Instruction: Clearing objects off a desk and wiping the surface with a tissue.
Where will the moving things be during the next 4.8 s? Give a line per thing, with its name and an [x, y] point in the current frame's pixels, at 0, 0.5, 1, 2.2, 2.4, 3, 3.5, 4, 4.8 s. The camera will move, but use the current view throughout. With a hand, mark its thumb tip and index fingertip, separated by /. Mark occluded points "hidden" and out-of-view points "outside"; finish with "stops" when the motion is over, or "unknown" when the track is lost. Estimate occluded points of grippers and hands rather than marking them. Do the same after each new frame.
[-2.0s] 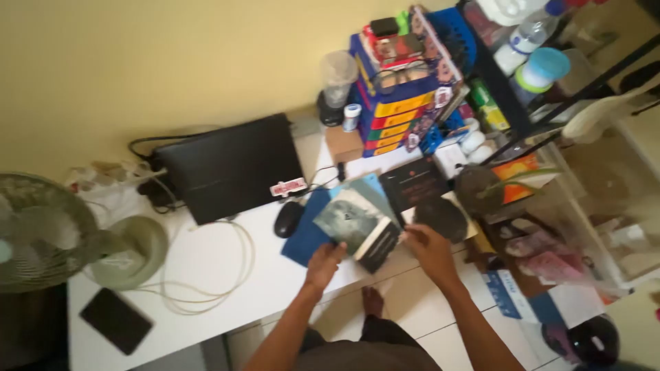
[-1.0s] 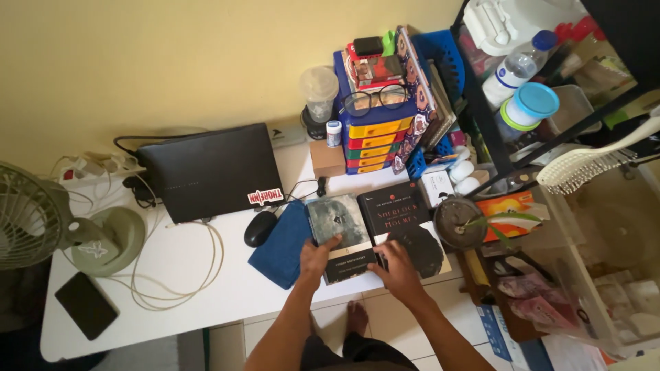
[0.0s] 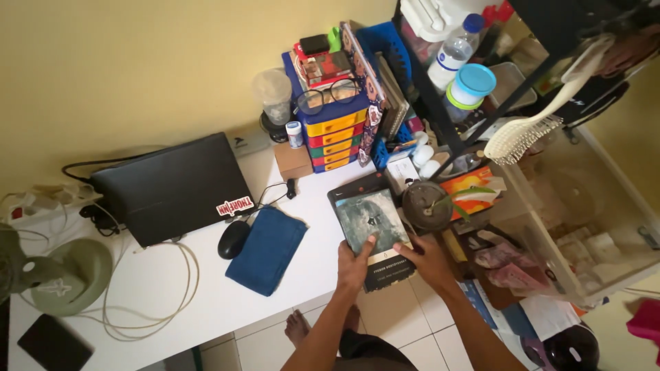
grey and blue paperback books: [375, 237] [381, 236] [380, 240] [280, 314] outside outside outside outside outside
black Sherlock Holmes book: [363, 196] [366, 195] [367, 199] [228, 283] [101, 345] outside outside outside outside
black smartphone: [55, 346] [55, 346] [55, 346] [55, 346] [55, 346] [55, 346] [55, 346] [55, 346] [75, 342]
left hand: [373, 236]/[361, 243] [380, 242]/[350, 246] [380, 241]/[360, 258] [251, 351]/[263, 318] outside outside outside outside [77, 352]/[81, 348]

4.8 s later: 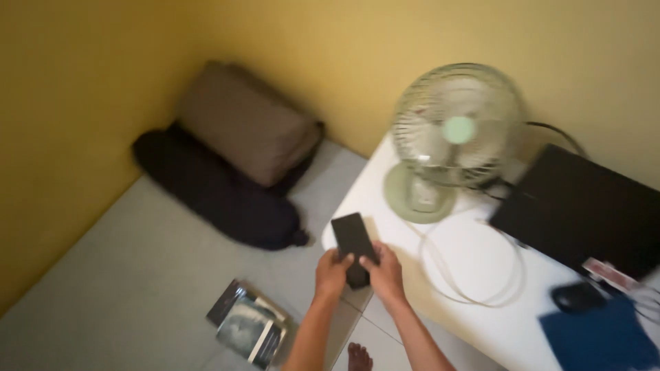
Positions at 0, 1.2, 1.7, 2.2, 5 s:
black smartphone: [355, 247] outside hidden hidden hidden
pale green desk fan: [452, 139] [452, 139] [452, 139] [452, 139] [363, 234]
left hand: [351, 256]/[348, 253] outside [293, 339]/[292, 338] [393, 195]/[387, 186] unknown
right hand: [362, 259]/[370, 244] [224, 367]/[224, 357] [339, 355]/[340, 345] [452, 214]/[448, 210] [389, 285]/[388, 276]

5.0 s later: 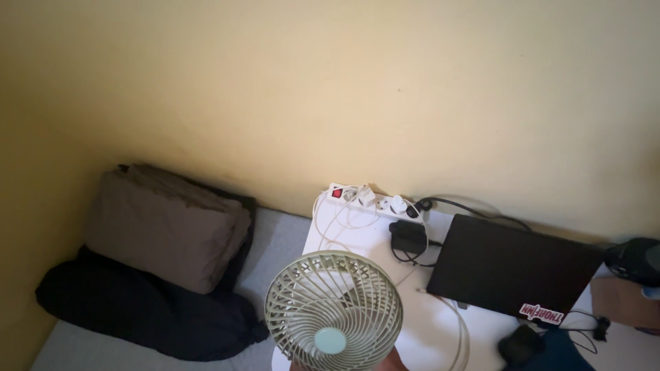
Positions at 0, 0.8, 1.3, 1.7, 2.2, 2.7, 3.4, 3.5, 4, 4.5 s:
pale green desk fan: [333, 314] [346, 288] stops
right hand: [376, 345]/[373, 333] [356, 200]/[360, 200] [355, 203]/[361, 195] [357, 200]/[360, 198] [358, 198]/[362, 198] [359, 201]/[361, 198] [356, 198]/[360, 202] [355, 200]/[358, 199] [367, 219]/[371, 212] [437, 162]/[444, 164]

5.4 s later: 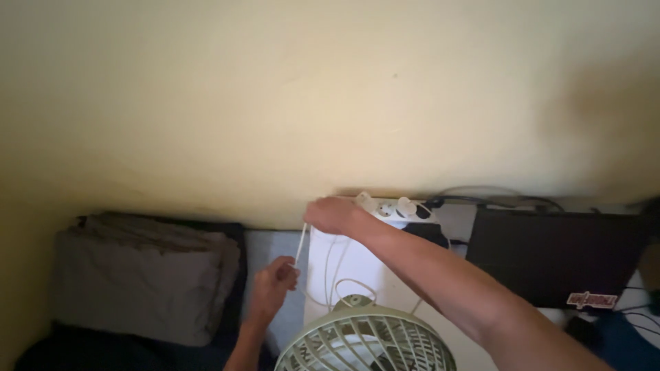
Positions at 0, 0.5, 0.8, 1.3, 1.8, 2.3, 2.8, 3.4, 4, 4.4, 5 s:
cream charger with white cable: [365, 202] [365, 202] [365, 202] [368, 189] [367, 189] [410, 248] [430, 305] [424, 318] stops
white charger with white cable: [406, 207] [406, 207] [406, 207] [406, 207] [406, 207] [406, 207] [406, 207] [406, 207] [412, 194] [418, 190] [477, 336]
left hand: [293, 274]/[295, 265] [316, 279]/[321, 271] [308, 237]/[308, 229] [356, 205]/[354, 192] [355, 202]/[351, 196] [355, 205]/[353, 191] [357, 203]/[353, 182] [399, 206]/[397, 192] [399, 202]/[393, 193] [399, 206]/[391, 192] [399, 206]/[394, 188]
right hand: [318, 219]/[321, 222] [343, 257]/[343, 257] [372, 198]/[371, 189] [362, 198]/[372, 182] [360, 200]/[371, 183] [403, 258]/[414, 238] [427, 309]/[439, 306] [415, 235]/[423, 220] [406, 198]/[407, 197] [413, 194]/[416, 187] [483, 336]/[480, 344]

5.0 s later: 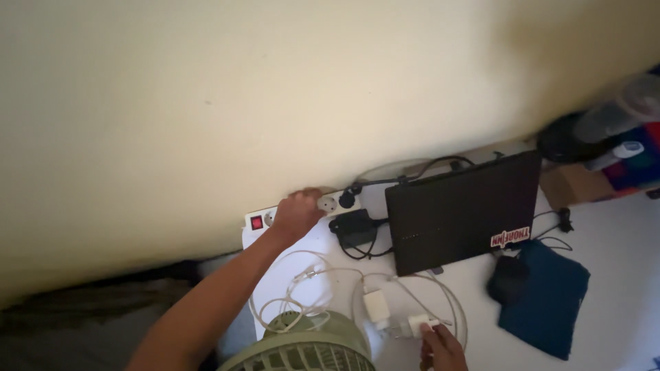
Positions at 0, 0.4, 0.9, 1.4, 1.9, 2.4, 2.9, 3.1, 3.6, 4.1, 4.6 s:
white charger with white cable: [419, 325] [409, 318] [389, 317] stops
black power plug with cord: [348, 198] [348, 198] [348, 198] [332, 204] [326, 202] [328, 203] [328, 203] [328, 202] [329, 203] [331, 198] [337, 195]
left hand: [324, 214]/[318, 197] [333, 216]/[326, 204] [332, 219]/[330, 202] [330, 216]/[326, 203] [324, 220]/[318, 206] [324, 221]/[319, 209] [322, 219]/[318, 214] [324, 222]/[317, 210] stops
right hand: [423, 324]/[423, 332] [413, 317]/[420, 325] [340, 230]/[347, 217] [333, 212]/[338, 202] [336, 213]/[336, 210] [338, 213]/[340, 214] [335, 214]/[338, 214] [336, 216]/[339, 217] [340, 215]/[342, 214] [332, 205]/[341, 207] [341, 208]/[344, 207]

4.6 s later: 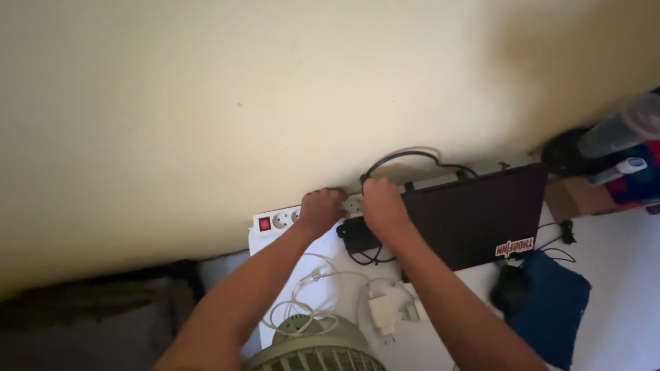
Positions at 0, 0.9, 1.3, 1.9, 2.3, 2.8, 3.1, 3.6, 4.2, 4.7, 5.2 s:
pale green desk fan: [315, 350] [315, 350] [332, 315] [322, 241] [311, 233] [313, 223] [269, 230] outside outside hidden hidden
black power plug with cord: [367, 182] [364, 315] [364, 315] [364, 315] [364, 315] [364, 315] [364, 315] [364, 315] [364, 315] [364, 315] hidden
left hand: [345, 215]/[343, 198] [218, 344]/[222, 338] outside [331, 328]/[319, 301] [334, 336]/[319, 311] [336, 346]/[313, 315] outside outside unknown
right hand: [366, 198]/[369, 197] [393, 292]/[402, 282] [402, 318]/[395, 307] [363, 308]/[353, 292] [353, 311]/[342, 293] [349, 315]/[337, 289] outside/[305, 344] outside unknown

